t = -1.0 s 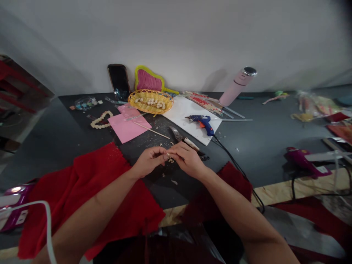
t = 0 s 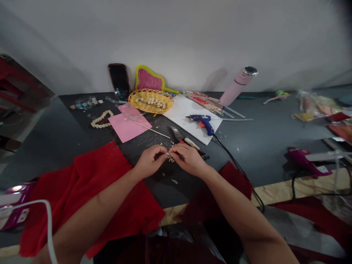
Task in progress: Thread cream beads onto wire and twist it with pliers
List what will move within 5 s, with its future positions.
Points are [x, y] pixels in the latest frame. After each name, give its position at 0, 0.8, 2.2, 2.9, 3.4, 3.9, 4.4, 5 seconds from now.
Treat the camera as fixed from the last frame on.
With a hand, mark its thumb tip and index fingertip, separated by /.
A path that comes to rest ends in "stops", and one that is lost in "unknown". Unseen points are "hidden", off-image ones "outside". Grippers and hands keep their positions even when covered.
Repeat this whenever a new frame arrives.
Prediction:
small cream bead: [168, 153] [167, 152] [168, 155] [169, 152] [169, 152] [168, 152] [168, 152] [162, 144]
left hand: [167, 155]/[167, 156] [167, 155]/[166, 156] [169, 157]/[168, 159] [169, 155]/[170, 156] [170, 156]/[169, 154] [170, 156]/[168, 156] [169, 155]/[168, 155] [163, 147]/[163, 149]
right hand: [173, 154]/[169, 155] [173, 154]/[168, 154] [171, 157]/[165, 154] [172, 153]/[168, 153] [172, 152]/[169, 152] [172, 153]/[167, 152] [172, 153]/[167, 152] [176, 149]/[168, 146]

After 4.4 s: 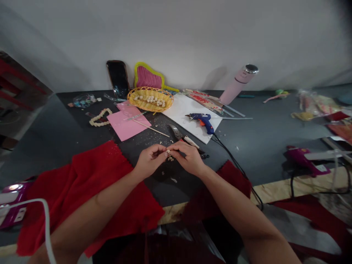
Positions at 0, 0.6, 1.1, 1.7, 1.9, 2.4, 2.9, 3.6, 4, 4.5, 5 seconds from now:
red-handled cutting pliers: [182, 138] [182, 138] [183, 140] [197, 124] [189, 128] [171, 143] [169, 144] [170, 147] stops
small cream bead: [168, 151] [162, 143] [157, 139] [152, 135] [153, 135] [149, 133] [150, 133] [152, 135] [150, 136] [149, 135] [151, 138]
slim green craft knife: hidden [147, 130] [157, 126] stops
left hand: [169, 154]/[168, 154] [162, 146]/[162, 147] [157, 141]/[158, 143] [153, 138]/[153, 139] [153, 138]/[154, 138] [150, 136]/[151, 136] [152, 137]/[152, 138] [153, 138]/[153, 141] stops
right hand: [171, 152]/[167, 151] [175, 148]/[168, 145] [183, 145]/[188, 144] [192, 133]/[192, 129] [186, 142]/[185, 134] [184, 154]/[174, 148] [180, 153]/[172, 149] [175, 155]/[170, 139] [176, 156]/[169, 142] [178, 156]/[169, 140] [180, 156]/[169, 142]

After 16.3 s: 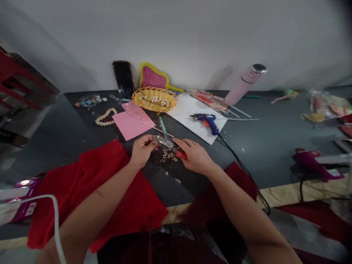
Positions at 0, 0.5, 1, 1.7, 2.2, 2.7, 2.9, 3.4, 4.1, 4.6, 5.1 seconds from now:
right hand: [182, 155]/[174, 140] [182, 156]/[173, 141] [182, 156]/[173, 141] [181, 156]/[172, 140] [181, 156]/[173, 139] [179, 157]/[171, 142] [179, 158]/[170, 143] [179, 155]/[174, 143] [183, 157]/[176, 151] stops

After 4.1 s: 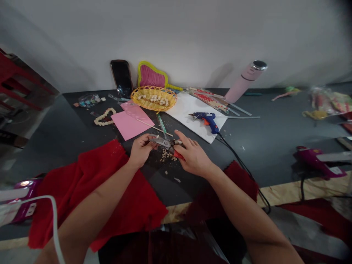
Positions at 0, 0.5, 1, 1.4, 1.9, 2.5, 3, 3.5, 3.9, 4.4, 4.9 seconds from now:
right hand: [182, 156]/[175, 151] [181, 155]/[175, 151] [181, 155]/[175, 151] [180, 156]/[175, 147] [179, 158]/[170, 141] [177, 156]/[174, 148] [181, 157]/[174, 152] stops

